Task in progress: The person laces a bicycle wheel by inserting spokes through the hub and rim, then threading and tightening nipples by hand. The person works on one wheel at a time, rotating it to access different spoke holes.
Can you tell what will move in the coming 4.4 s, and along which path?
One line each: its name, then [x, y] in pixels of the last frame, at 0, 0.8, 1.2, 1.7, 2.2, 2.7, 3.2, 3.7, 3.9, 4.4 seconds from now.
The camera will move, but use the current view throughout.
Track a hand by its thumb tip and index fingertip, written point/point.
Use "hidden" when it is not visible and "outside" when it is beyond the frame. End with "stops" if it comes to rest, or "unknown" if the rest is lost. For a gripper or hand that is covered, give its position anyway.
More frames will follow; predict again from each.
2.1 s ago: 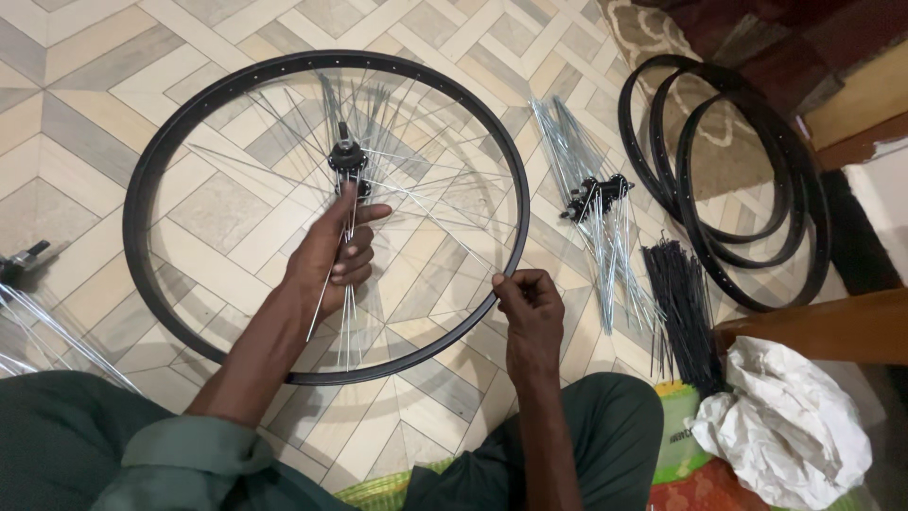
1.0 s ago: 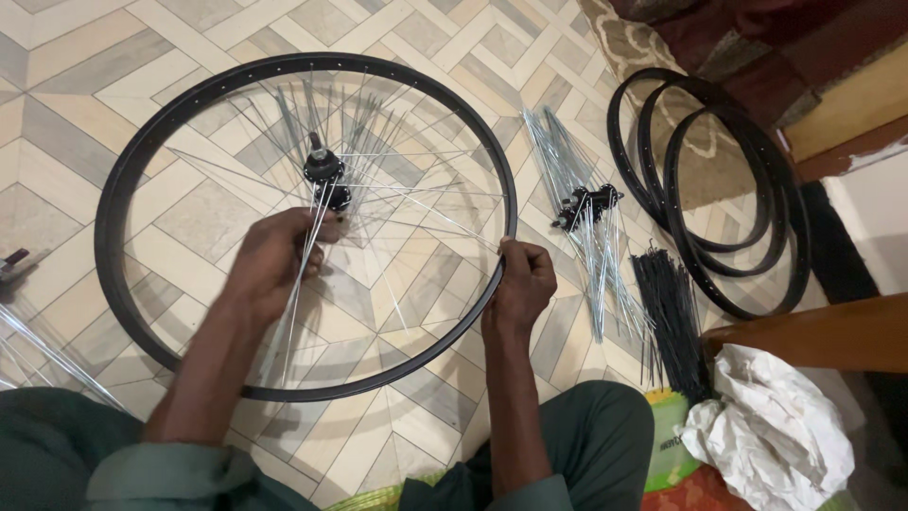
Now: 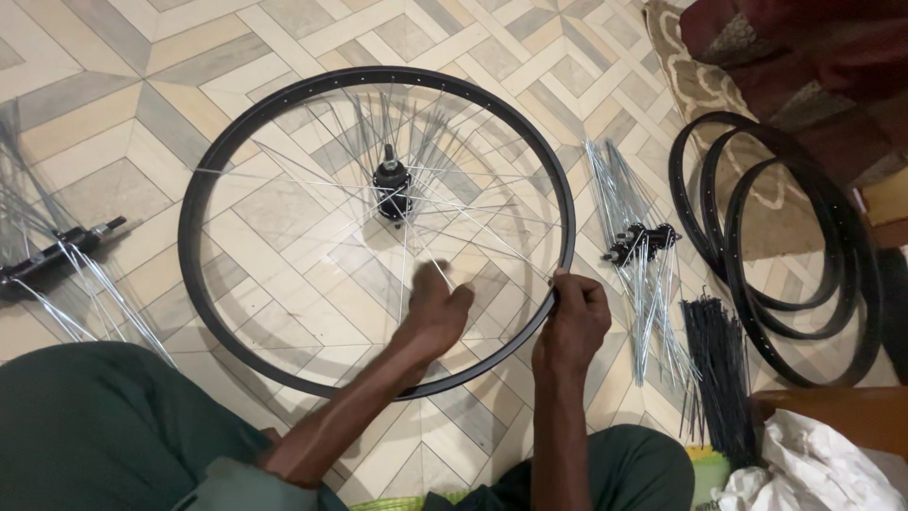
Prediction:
left hand: [469, 289]/[450, 272] [501, 286]/[494, 293] [505, 287]/[496, 294] [502, 287]/[494, 296] [503, 287]/[496, 295] [500, 288]/[493, 298] [503, 295]/[489, 309] [519, 305]/[518, 284] [520, 304]/[531, 275] [514, 304]/[531, 275]
right hand: [562, 275]/[565, 282] [568, 329]/[567, 322] [538, 332]/[543, 323] [536, 333]/[545, 330] [532, 337]/[543, 333] [532, 340]/[542, 333] [526, 336]/[533, 330] [529, 323]/[529, 314] [523, 326]/[524, 317] [520, 329]/[521, 321]

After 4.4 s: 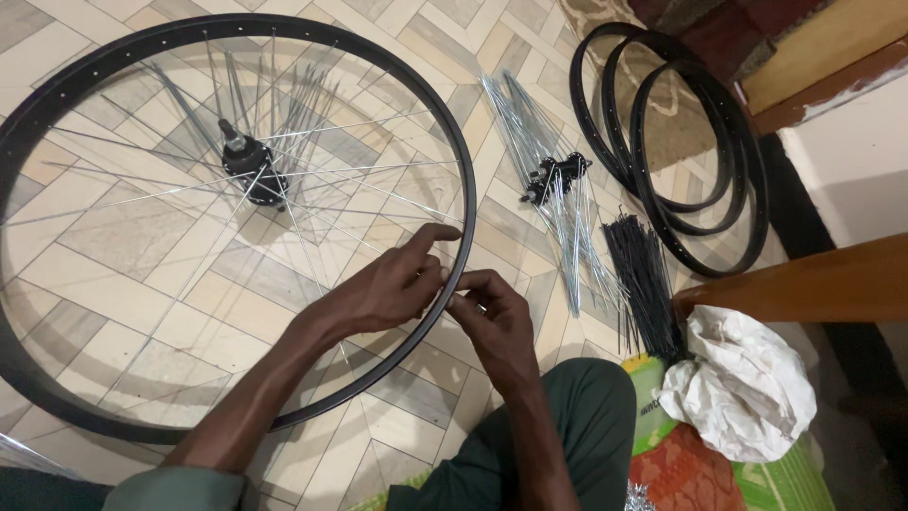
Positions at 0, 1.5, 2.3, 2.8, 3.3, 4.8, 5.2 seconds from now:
left hand: [437, 275]/[450, 239] [438, 275]/[428, 280] [437, 274]/[430, 281] [442, 265]/[438, 269] [369, 269]/[376, 277] [428, 247]/[432, 254] [431, 249]/[435, 257]
right hand: [449, 299]/[449, 289] [452, 291]/[453, 285] [448, 287]/[450, 284] [452, 288]/[452, 280] [458, 270]/[463, 258] [482, 285]/[479, 272] [471, 288]/[483, 275]

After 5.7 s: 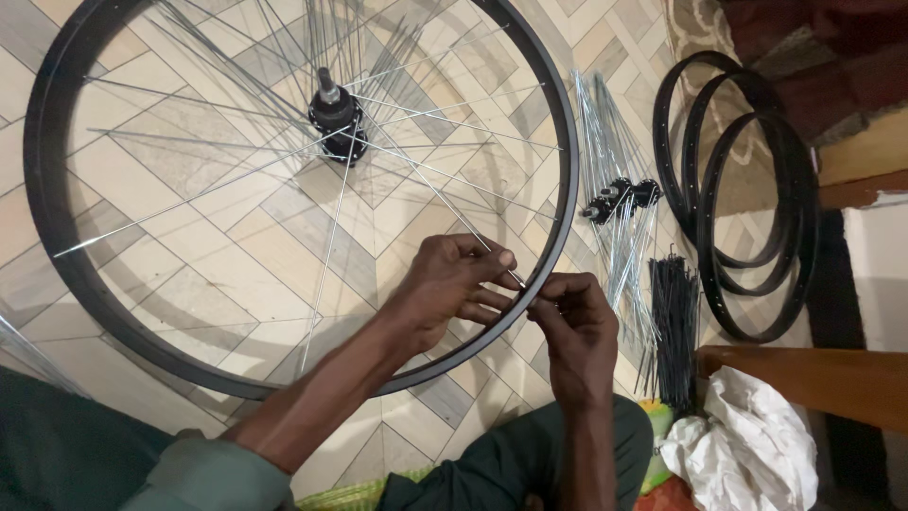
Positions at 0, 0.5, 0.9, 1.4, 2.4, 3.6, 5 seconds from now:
left hand: [509, 255]/[507, 263] [517, 264]/[513, 273] [522, 278]/[495, 266] [514, 307]/[501, 296] [515, 273]/[518, 274] outside outside
right hand: [535, 302]/[546, 294] [539, 291]/[542, 284] [522, 301]/[524, 292] [518, 294]/[522, 283] [524, 315]/[525, 301] [503, 302]/[494, 279] [516, 295]/[513, 272]

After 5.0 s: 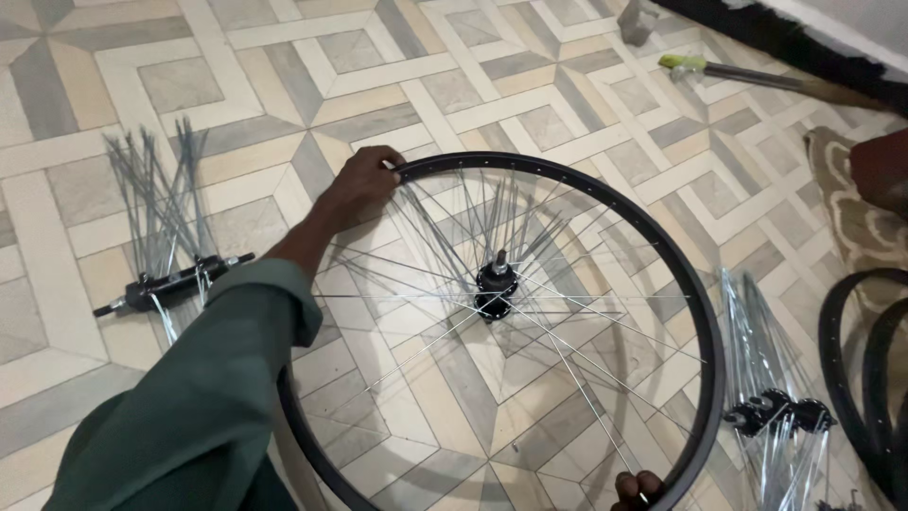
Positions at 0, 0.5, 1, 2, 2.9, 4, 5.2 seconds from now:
partly laced bicycle wheel with black rim and hub: [495, 297] [500, 302] [505, 303] [512, 287] [503, 288] [497, 289] [495, 287]
left hand: [403, 178]/[404, 173] [404, 180]/[400, 179] [431, 172]/[426, 150] [634, 425]/[645, 426] [626, 419]/[637, 418] [629, 442]/[639, 426] [631, 433]/[658, 396]
right hand: [649, 489]/[647, 459] [645, 493]/[647, 463] [644, 507]/[638, 472] [644, 466]/[649, 457] [642, 465]/[645, 467] [640, 465]/[642, 459] [636, 477]/[640, 462]

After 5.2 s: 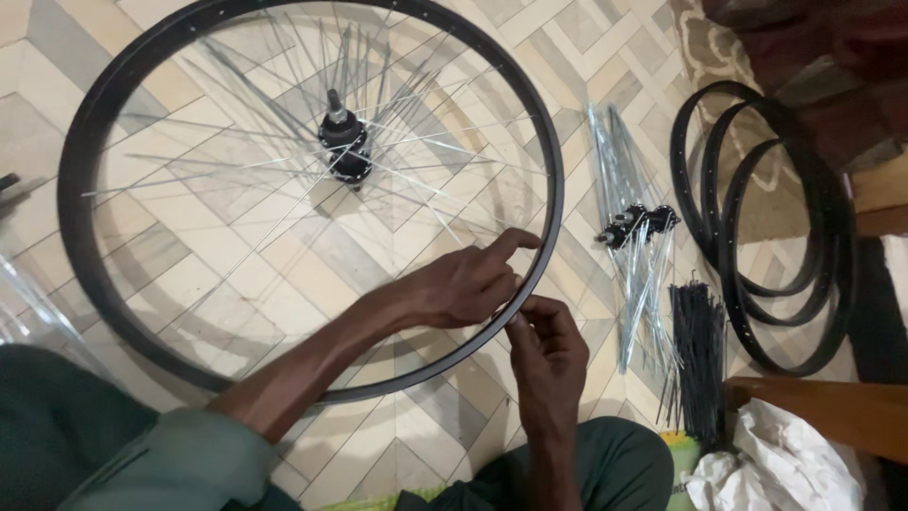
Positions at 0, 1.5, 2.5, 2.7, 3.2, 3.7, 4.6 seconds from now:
partly laced bicycle wheel with black rim and hub: [342, 153] [379, 162] [354, 143] [348, 139] [346, 140] [352, 147] [343, 152]
left hand: [505, 281]/[529, 241] [454, 202]/[466, 182] [318, 141]/[317, 117] [306, 144]/[307, 109] [359, 197]/[347, 157] [298, 136]/[308, 99] [310, 173]/[333, 141]
right hand: [513, 320]/[516, 306] [504, 393]/[508, 396] [415, 315]/[419, 313] [463, 319]/[457, 314] [463, 339]/[459, 359] [472, 337]/[454, 349] [476, 325]/[469, 351]

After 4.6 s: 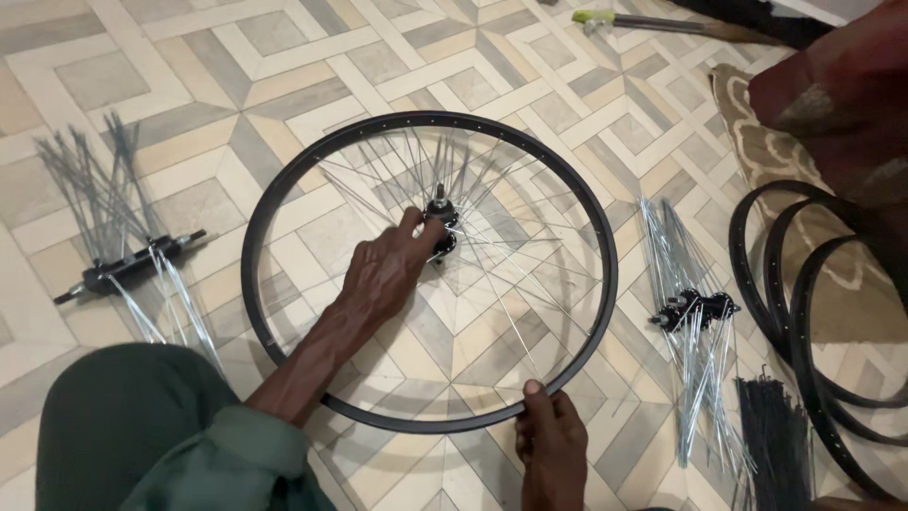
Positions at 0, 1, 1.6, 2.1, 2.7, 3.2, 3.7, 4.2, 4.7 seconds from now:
partly laced bicycle wheel with black rim and hub: [438, 233] [431, 223] [424, 231] [420, 229] [422, 232] [420, 234] [420, 238] [420, 236] [433, 237]
left hand: [413, 247]/[432, 225] [388, 253]/[381, 247] [472, 261]/[457, 253] [461, 269]/[458, 260] [462, 260]/[430, 261] [435, 246]/[393, 219] [386, 244]/[395, 227] [429, 257]/[406, 244] [422, 253]/[415, 222]
right hand: [534, 380]/[527, 406] [527, 375]/[517, 404] [484, 409]/[486, 417] [566, 406]/[523, 399] [542, 389]/[521, 396] [538, 392]/[518, 399] [553, 378]/[529, 387] [551, 386]/[524, 394] [571, 378]/[577, 364]

